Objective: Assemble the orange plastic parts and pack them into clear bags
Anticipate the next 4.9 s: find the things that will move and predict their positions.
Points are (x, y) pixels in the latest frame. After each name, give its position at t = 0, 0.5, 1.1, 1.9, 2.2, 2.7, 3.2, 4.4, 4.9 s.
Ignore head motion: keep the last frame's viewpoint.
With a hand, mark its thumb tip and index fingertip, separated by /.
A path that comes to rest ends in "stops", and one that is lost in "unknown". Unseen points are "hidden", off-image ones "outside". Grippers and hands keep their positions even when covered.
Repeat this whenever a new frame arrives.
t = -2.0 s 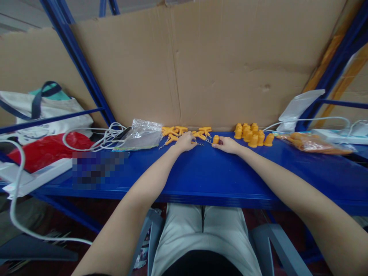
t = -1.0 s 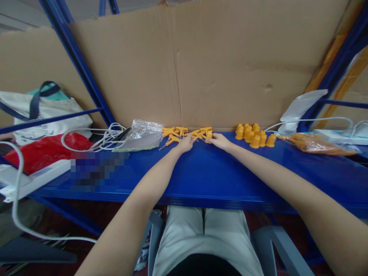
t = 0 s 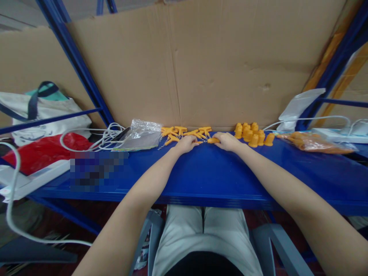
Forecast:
left hand: (198, 144)/(197, 145) (194, 141)/(196, 138) (194, 147)/(196, 144) (195, 143)/(197, 136) stops
right hand: (215, 142)/(212, 140) (212, 144)/(208, 142) (212, 141)/(208, 138) (212, 143)/(208, 138) (214, 144)/(212, 136) (214, 142)/(215, 137) (213, 132)/(218, 141) (213, 136)/(216, 139) (212, 137)/(213, 139)

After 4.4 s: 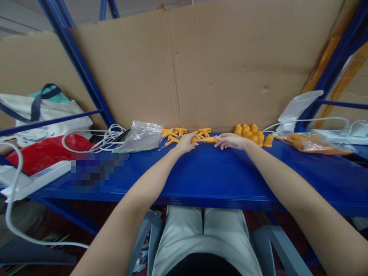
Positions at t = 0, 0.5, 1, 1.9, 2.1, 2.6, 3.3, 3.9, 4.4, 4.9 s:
orange plastic cap: (212, 140) (211, 140) (212, 140) (212, 141) (213, 141) (214, 142) (226, 132) (225, 141) (227, 142) (222, 140)
orange T-handle corkscrew: (198, 140) (198, 140) (197, 140) (197, 141) (198, 141) (200, 141) (219, 127) (221, 136) (221, 136) (219, 134)
left hand: (196, 144)/(197, 139) (196, 145)/(197, 139) (196, 145)/(197, 139) (198, 145)/(198, 140) (197, 145)/(198, 140) (197, 144)/(200, 140) (197, 142)/(200, 134) (199, 146)/(201, 142) (208, 142)/(212, 139) unknown
right hand: (213, 137)/(216, 141) (212, 138)/(213, 140) (210, 137)/(215, 145) (208, 144)/(208, 140) (208, 144)/(210, 144) (208, 145)/(212, 147) (223, 132)/(225, 134) (221, 137)/(227, 136) (226, 139)/(226, 139) (225, 140)/(222, 137)

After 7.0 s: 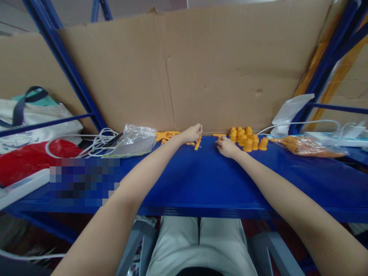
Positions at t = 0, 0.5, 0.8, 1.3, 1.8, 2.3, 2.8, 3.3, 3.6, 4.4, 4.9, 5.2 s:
orange plastic cap: hidden hidden hidden hidden (227, 144) (215, 145) (212, 146) (210, 146) stops
left hand: (200, 132)/(201, 133) (195, 138)/(195, 140) (198, 146)/(199, 142) (198, 151)/(195, 153) (196, 149)/(192, 152) (196, 151)/(193, 152) (196, 150)/(195, 148) (196, 147)/(196, 145) (194, 151)/(196, 142) (192, 149)/(193, 144) stops
right hand: (217, 146)/(215, 142) (219, 144)/(216, 139) (233, 138)/(229, 130) (234, 138)/(232, 134) (221, 147)/(223, 148) (218, 147)/(213, 145) (213, 148)/(208, 143) (209, 148)/(204, 142) (209, 149)/(204, 142) (209, 141)/(212, 144) (209, 139)/(213, 148) (211, 135)/(214, 147)

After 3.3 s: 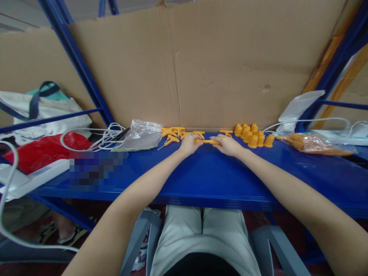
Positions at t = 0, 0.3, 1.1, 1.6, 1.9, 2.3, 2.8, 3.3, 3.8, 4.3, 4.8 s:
right hand: (213, 144)/(209, 138) (213, 145)/(208, 138) (214, 137)/(216, 140) (214, 135)/(218, 144) (216, 132)/(219, 143) (216, 139)/(215, 141) (212, 137)/(219, 144) (212, 136)/(215, 138) (220, 133)/(219, 142) (216, 133)/(217, 139) (216, 131)/(216, 141)

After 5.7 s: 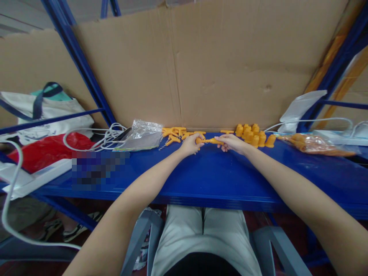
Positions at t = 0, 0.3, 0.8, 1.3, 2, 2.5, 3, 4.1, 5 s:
orange T-handle corkscrew: (201, 141) (199, 140) (199, 140) (214, 124) (220, 131) stops
orange plastic cap: (217, 141) (215, 140) (214, 139) (227, 125) (223, 136) stops
right hand: (212, 137)/(216, 142) (216, 139)/(216, 138) (216, 138)/(216, 138) (225, 128)/(227, 122) (224, 139)/(224, 131) (228, 139)/(224, 132) (245, 133)/(242, 129) (243, 132)/(240, 129) (226, 146)/(231, 146)

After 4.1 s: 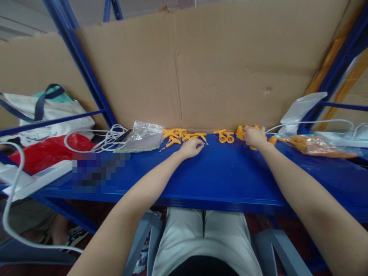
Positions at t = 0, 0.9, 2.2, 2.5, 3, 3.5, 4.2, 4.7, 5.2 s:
orange plastic cap: hidden (234, 143) (219, 142) (219, 142) (218, 142) (214, 143) (221, 133) (219, 137) (218, 138)
orange T-handle corkscrew: (201, 135) (201, 135) (201, 135) (201, 135) (201, 135) (205, 138) (207, 137) (203, 143) (202, 141)
left hand: (201, 146)/(203, 148) (200, 146)/(204, 142) (201, 144)/(202, 142) (204, 145)/(206, 142) (202, 146)/(203, 145) (202, 146)/(203, 147) (201, 142)/(205, 135) (201, 146)/(203, 140) (202, 144)/(204, 139)
right hand: (244, 134)/(241, 131) (227, 148)/(231, 147) (213, 147)/(219, 145) (213, 147)/(219, 145) (212, 146)/(214, 144) (211, 148)/(214, 148) (217, 138)/(219, 139) (215, 139)/(216, 140) (214, 137)/(214, 139)

